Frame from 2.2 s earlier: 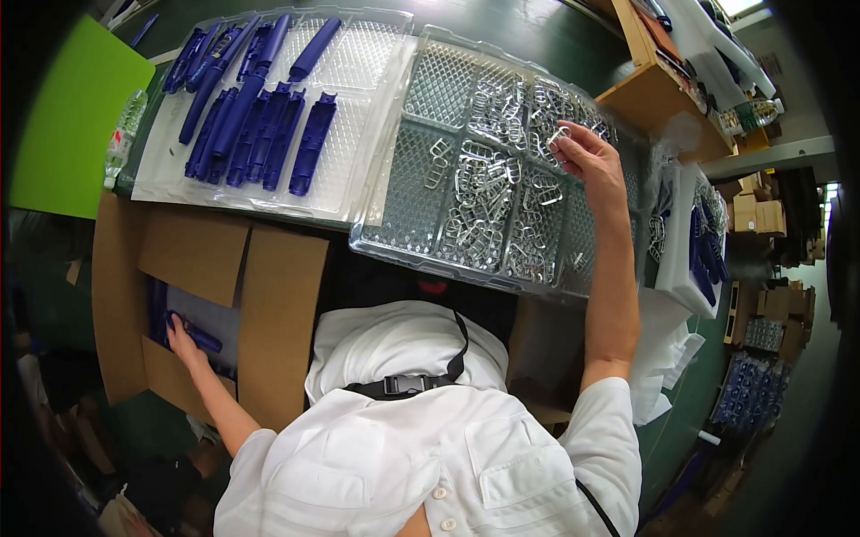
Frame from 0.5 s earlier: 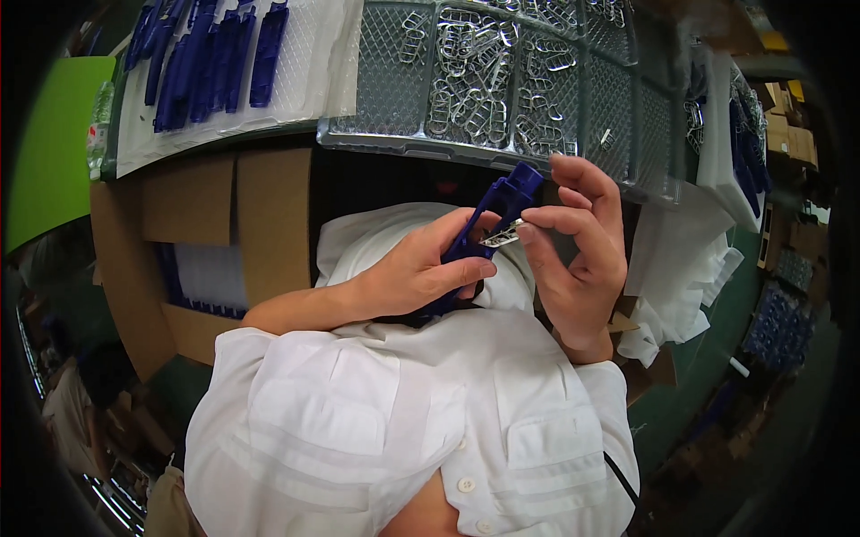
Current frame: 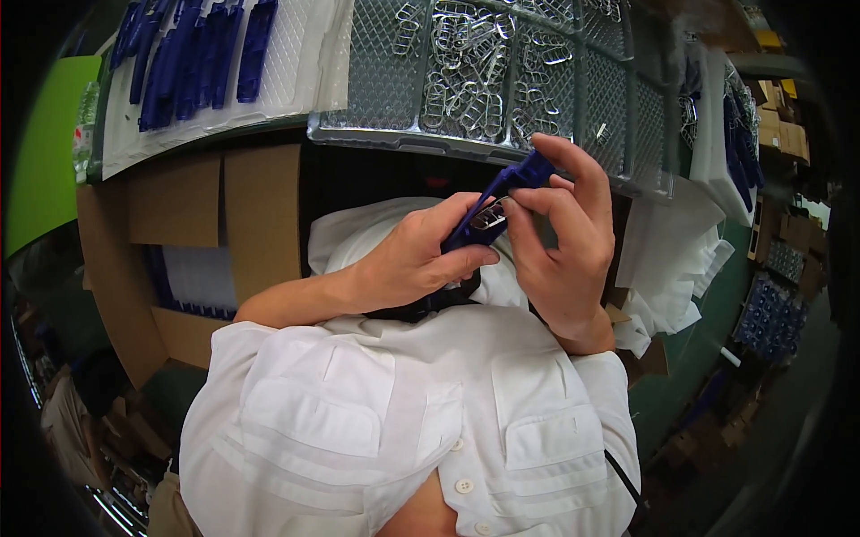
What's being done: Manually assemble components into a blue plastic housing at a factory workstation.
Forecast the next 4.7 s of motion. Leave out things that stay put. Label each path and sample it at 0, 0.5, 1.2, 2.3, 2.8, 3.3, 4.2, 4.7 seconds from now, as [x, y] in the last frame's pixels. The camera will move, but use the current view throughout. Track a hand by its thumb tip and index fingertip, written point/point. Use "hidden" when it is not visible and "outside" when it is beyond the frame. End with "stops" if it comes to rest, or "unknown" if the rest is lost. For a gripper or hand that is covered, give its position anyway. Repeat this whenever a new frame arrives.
blue plastic housing: [492, 212] [496, 202] [514, 177] outside outside outside stops
left hand: [491, 258]/[494, 217] [491, 241]/[493, 212] [491, 201]/[501, 163] unknown
right hand: [516, 202]/[523, 197] [514, 184]/[537, 132] [528, 176]/[566, 155] [593, 156]/[606, 141] [585, 13]/[583, 6] [577, 13]/outside [609, 2]/outside [580, 32]/[573, 21]

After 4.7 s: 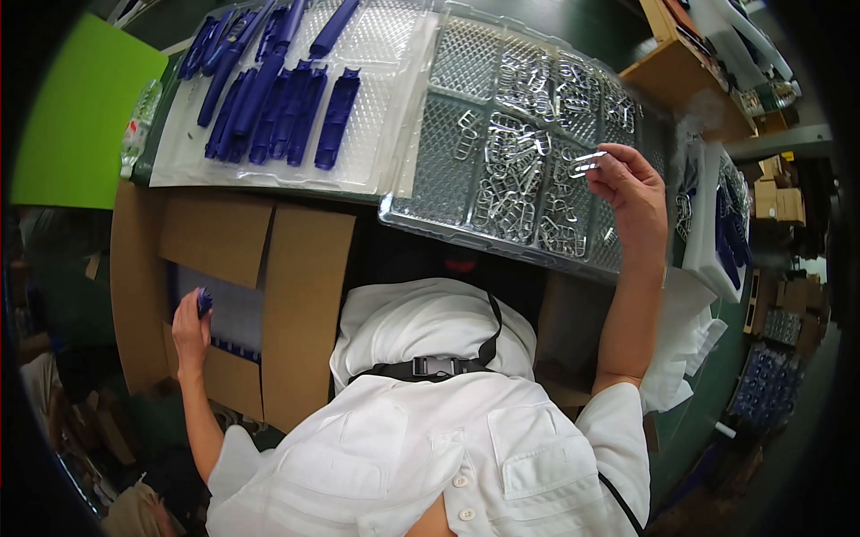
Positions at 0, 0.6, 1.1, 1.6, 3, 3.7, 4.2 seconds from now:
blue plastic housing: [203, 303] [525, 258] [527, 273] [529, 265] [511, 236] outside outside
silver button frame: [586, 164] [571, 270] [552, 266] [542, 272] [569, 224] hidden hidden
left hand: [205, 313]/[196, 292] [521, 239]/[549, 243] [525, 252]/[548, 266] [533, 278]/[541, 273] [532, 241]/[551, 194] [281, 60]/[275, 36] [187, 310]/[178, 305]
right hand: [607, 156]/[602, 144] [589, 263]/[596, 251] [574, 254]/[580, 249] [565, 257]/[581, 237] [597, 249]/[621, 222] [624, 168]/[622, 158] [593, 111]/[598, 107]

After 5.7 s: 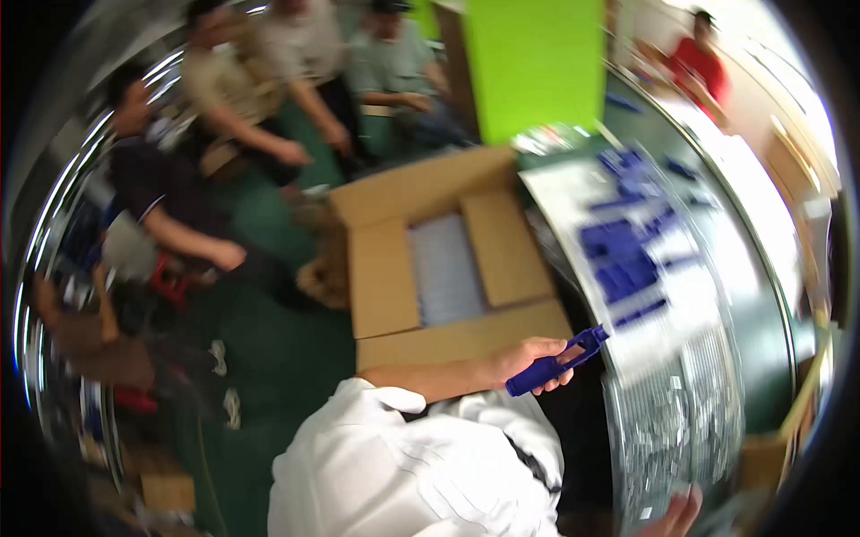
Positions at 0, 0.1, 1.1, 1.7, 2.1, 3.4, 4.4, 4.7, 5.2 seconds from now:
blue plastic housing: [556, 361] [592, 401] [620, 451] [642, 435] [632, 441] [733, 252] stops
silver button frame: hidden [679, 484] [625, 452] hidden hidden hidden hidden hidden hidden
left hand: [555, 329]/[570, 348] [606, 379]/[617, 397] [610, 456]/[610, 465] [631, 437]/[616, 444] [614, 422]/[646, 410] [546, 183]/[552, 166] [386, 269]/[378, 262] [350, 287]/[353, 281] [375, 277]/[375, 268]
right hand: [686, 494]/[696, 488] [682, 482]/[689, 475] [636, 457]/[642, 460] [646, 437]/[653, 428] [651, 438]/[675, 426] [717, 431]/[723, 421] [716, 441]/[720, 440] [718, 432]/[722, 436] [724, 431]/[730, 427]

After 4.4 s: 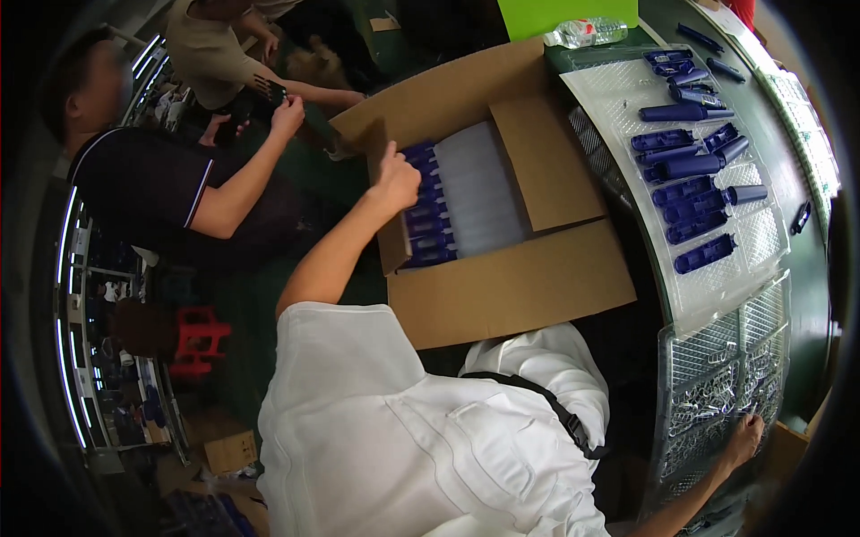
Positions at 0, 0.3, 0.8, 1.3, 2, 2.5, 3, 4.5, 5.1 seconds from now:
blue plastic housing: [427, 197] [427, 197] [427, 197] [534, 230] [675, 462] [676, 450] [665, 439] hidden [793, 211]
silver button frame: hidden hidden hidden [749, 440] [678, 468] [675, 452] [670, 443] hidden hidden
left hand: [411, 191]/[402, 185] [374, 216]/[377, 208] [401, 201]/[400, 190] [516, 212]/[541, 212] [665, 448]/[668, 457] [655, 447]/[659, 446] [661, 440]/[655, 437] [594, 157]/[601, 141] [366, 217]/[364, 199]
right hand: [751, 415]/[754, 414] [755, 406]/[757, 411] [760, 407]/[766, 403] [749, 454]/[752, 441] [683, 479]/[690, 481] [683, 457]/[700, 462] [674, 447]/[690, 450] [718, 435]/[724, 428] [719, 439]/[728, 423]

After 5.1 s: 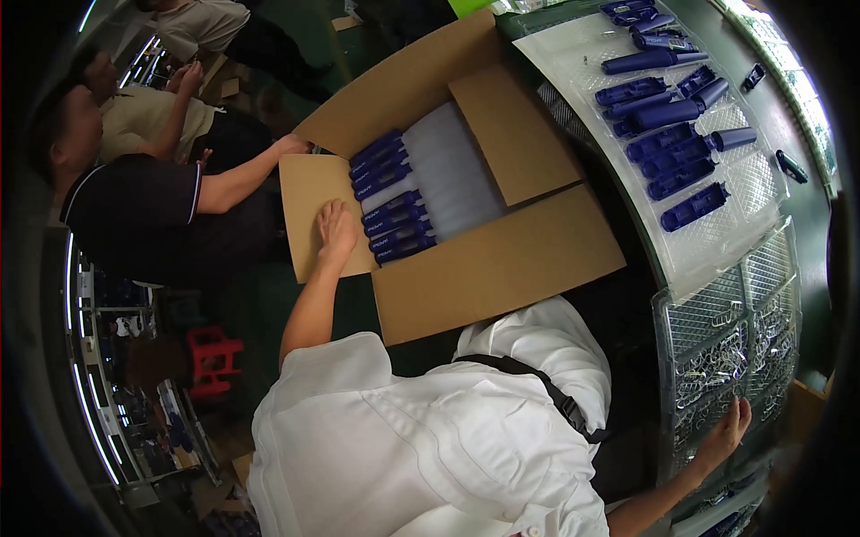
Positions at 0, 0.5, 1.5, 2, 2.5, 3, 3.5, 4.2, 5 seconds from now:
blue plastic housing: [384, 181] [394, 183] [654, 379] [663, 432] [670, 430] [662, 421] [658, 437] [681, 410] [797, 178]
silver button frame: hidden hidden [699, 431] [681, 445] [677, 439] [667, 428] [676, 448] [704, 440] hidden
left hand: [352, 214]/[348, 196] [392, 192]/[385, 174] [668, 359]/[675, 378] [670, 426]/[676, 433] [662, 432]/[662, 429] [660, 421]/[654, 420] [650, 431]/[680, 423] [683, 411]/[716, 394] [700, 137]/[711, 111]
right hand: [732, 414]/[740, 396] [730, 409]/[740, 395] [713, 442]/[716, 431] [690, 455]/[697, 454] [688, 440]/[704, 449] [677, 428]/[693, 433] [677, 454]/[694, 467] [697, 451]/[716, 462] [700, 441]/[710, 437]

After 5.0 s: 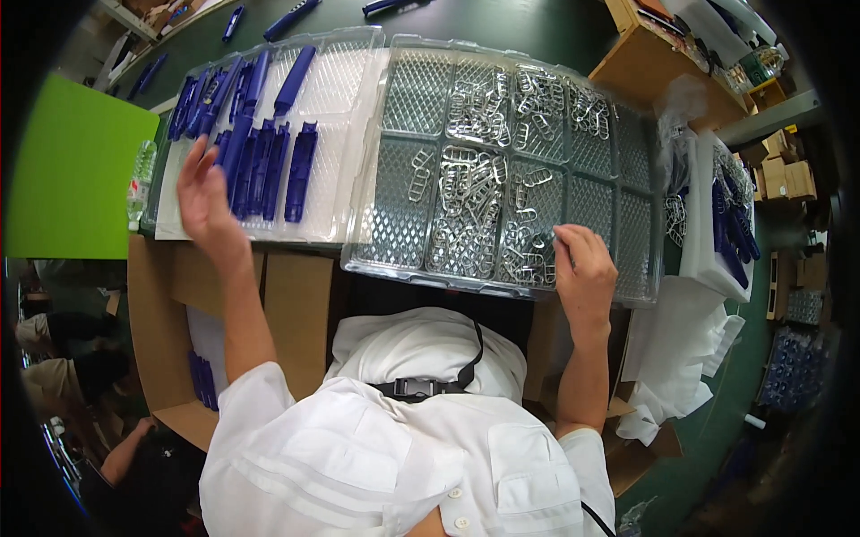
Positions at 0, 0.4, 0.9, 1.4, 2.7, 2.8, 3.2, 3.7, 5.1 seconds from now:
blue plastic housing: hidden [208, 384] [214, 381] [193, 376] [410, 230] [404, 211] [406, 229] [457, 256] [481, 281]
silver button frame: hidden hidden hidden [556, 196] [459, 245] [461, 234] [502, 210] [463, 247] [496, 268]
left hand: [215, 170]/[201, 147] [225, 380]/[216, 376] [220, 386]/[206, 380] [199, 386]/[186, 385] [445, 241]/[435, 220] [435, 231]/[433, 211] [393, 210]/[438, 206] [437, 245]/[476, 237] [452, 309]/[463, 259]
right hand: [560, 242]/[561, 229] [552, 210]/[542, 193] [574, 166]/[566, 154] [567, 197]/[556, 192] [458, 274]/[456, 237] [479, 245]/[474, 214] [519, 208]/[531, 189] [487, 233]/[491, 226] [514, 268]/[532, 246]

